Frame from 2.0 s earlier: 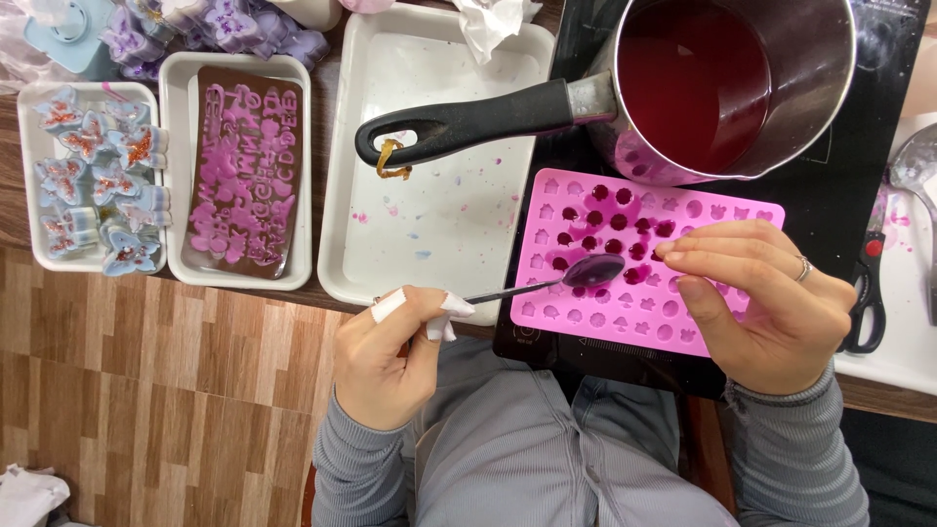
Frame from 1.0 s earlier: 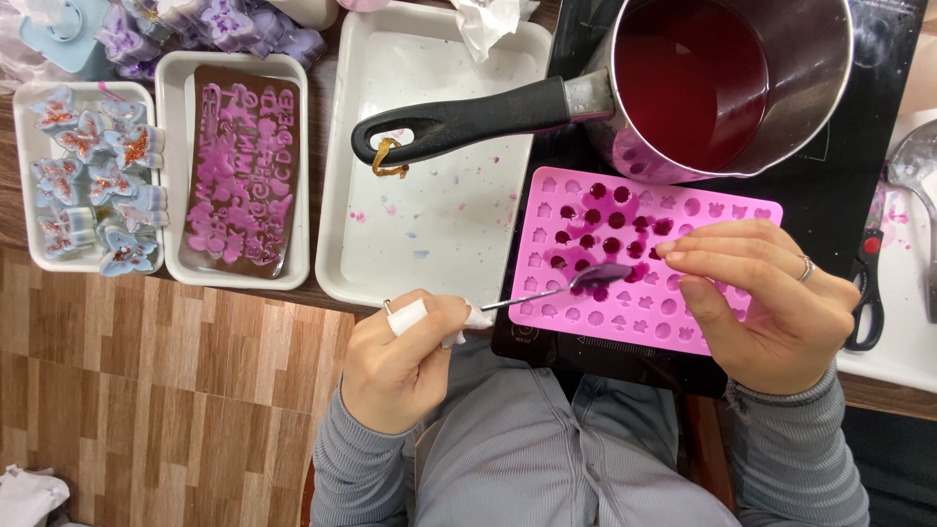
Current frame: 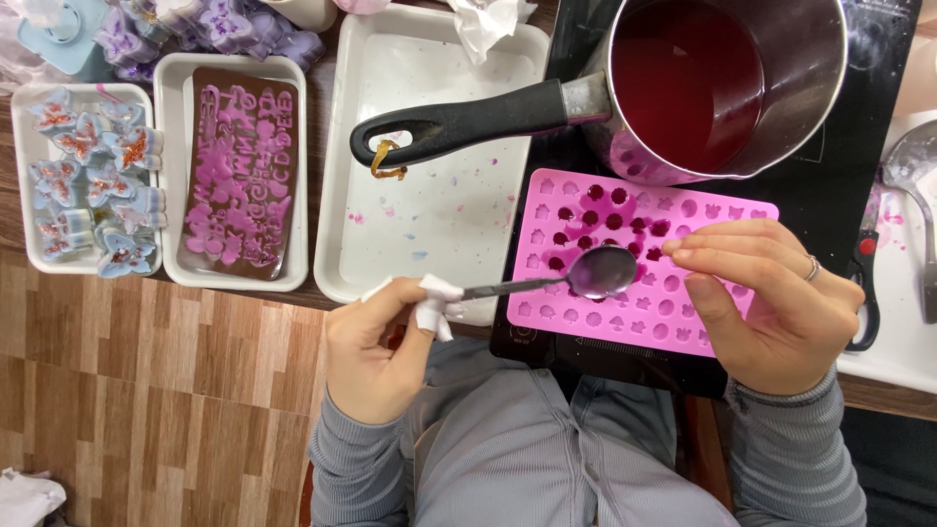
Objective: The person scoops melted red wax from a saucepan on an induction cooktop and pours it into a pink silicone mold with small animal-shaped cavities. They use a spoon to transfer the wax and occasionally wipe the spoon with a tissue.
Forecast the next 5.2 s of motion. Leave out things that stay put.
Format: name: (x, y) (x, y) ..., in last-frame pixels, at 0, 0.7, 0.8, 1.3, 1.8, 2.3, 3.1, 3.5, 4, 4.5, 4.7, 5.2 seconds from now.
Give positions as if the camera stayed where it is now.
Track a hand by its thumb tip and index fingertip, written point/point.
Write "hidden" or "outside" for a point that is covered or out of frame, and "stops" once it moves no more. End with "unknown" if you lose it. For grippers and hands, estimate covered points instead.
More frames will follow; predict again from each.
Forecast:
metal spoon with patterned handle: (527, 284) (548, 256) (566, 217) (631, 118) (628, 110) (628, 107) (627, 166) (557, 245) (524, 281) (517, 291) stops
left hand: (432, 301)/(450, 288) (426, 270)/(438, 253) (436, 244)/(445, 222) (530, 140)/(546, 120) (553, 126)/(563, 104) (574, 128)/(580, 96) (506, 191)/(522, 169) (434, 258)/(449, 239) (421, 289)/(437, 270) (420, 291)/(438, 276) stops
right hand: (682, 262)/(693, 251) (754, 242)/(754, 238) (793, 236)/(793, 229) (833, 192)/(841, 180) (819, 113)/(831, 84) (835, 96)/(846, 71) (885, 133)/(878, 124) (814, 193)/(810, 191) (756, 226)/(751, 219) (736, 231)/(734, 225) (730, 233)/(729, 226) (725, 236)/(727, 230)

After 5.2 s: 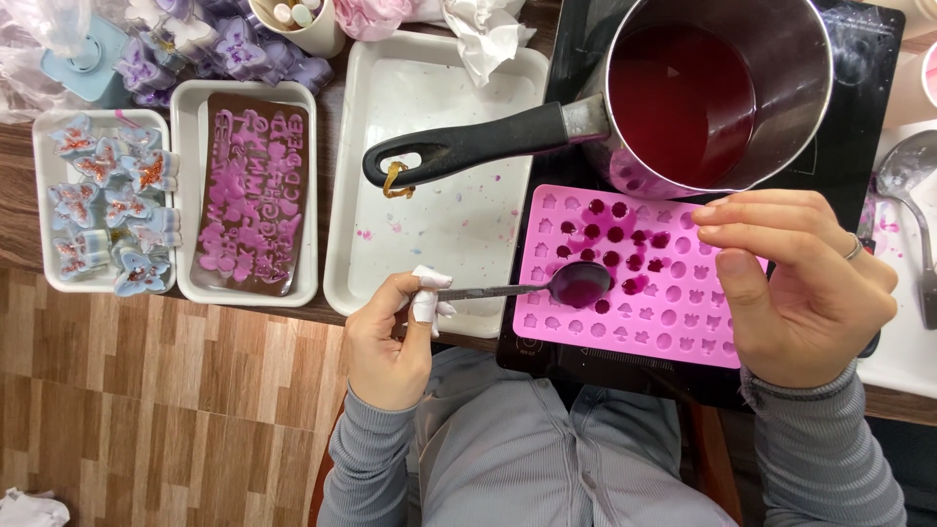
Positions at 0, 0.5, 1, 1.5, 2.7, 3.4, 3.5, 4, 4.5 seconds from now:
metal spoon with patterned handle: (517, 290) (516, 290) (513, 281) (527, 271) (602, 150) (675, 168) (690, 168) (760, 181) (718, 193)
left hand: (430, 292)/(443, 282) (431, 292)/(442, 282) (420, 286)/(434, 275) (422, 277)/(439, 263) (538, 173)/(543, 144) (669, 217)/(666, 177) (671, 229)/(677, 183) (575, 217)/(590, 154) (556, 212)/(557, 150)
right hand: (718, 233)/(720, 228) (719, 235)/(721, 230) (723, 234)/(725, 229) (742, 231)/(742, 229) (661, 206)/(673, 160) (668, 201)/(652, 183) (688, 202)/(682, 177) (795, 186)/(783, 170) (771, 205)/(766, 189)

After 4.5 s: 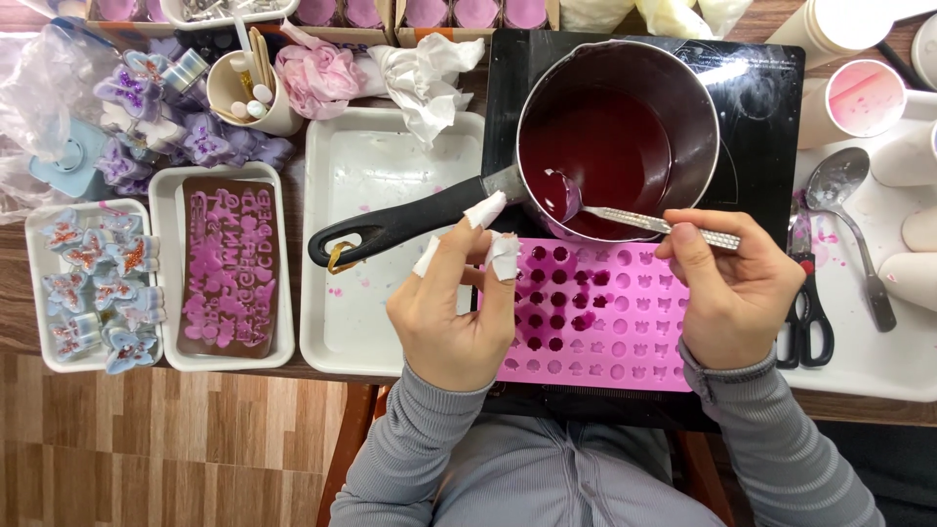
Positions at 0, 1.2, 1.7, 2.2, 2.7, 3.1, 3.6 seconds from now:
metal spoon with patterned handle: (638, 221) (654, 193) (671, 189) (683, 202) (688, 205) (664, 213) (650, 225)
left hand: (487, 259)/(476, 208) (565, 266)/(539, 196) (551, 266)/(543, 207) (545, 268)/(532, 208) (574, 276)/(569, 227) (648, 296)/(672, 253) (644, 301)/(667, 262)
right hand: (683, 229)/(679, 214) (743, 222)/(727, 218) (773, 221)/(748, 219) (800, 233)/(762, 234) (814, 237)/(769, 240) (763, 255)/(734, 243) (713, 282)/(703, 264)

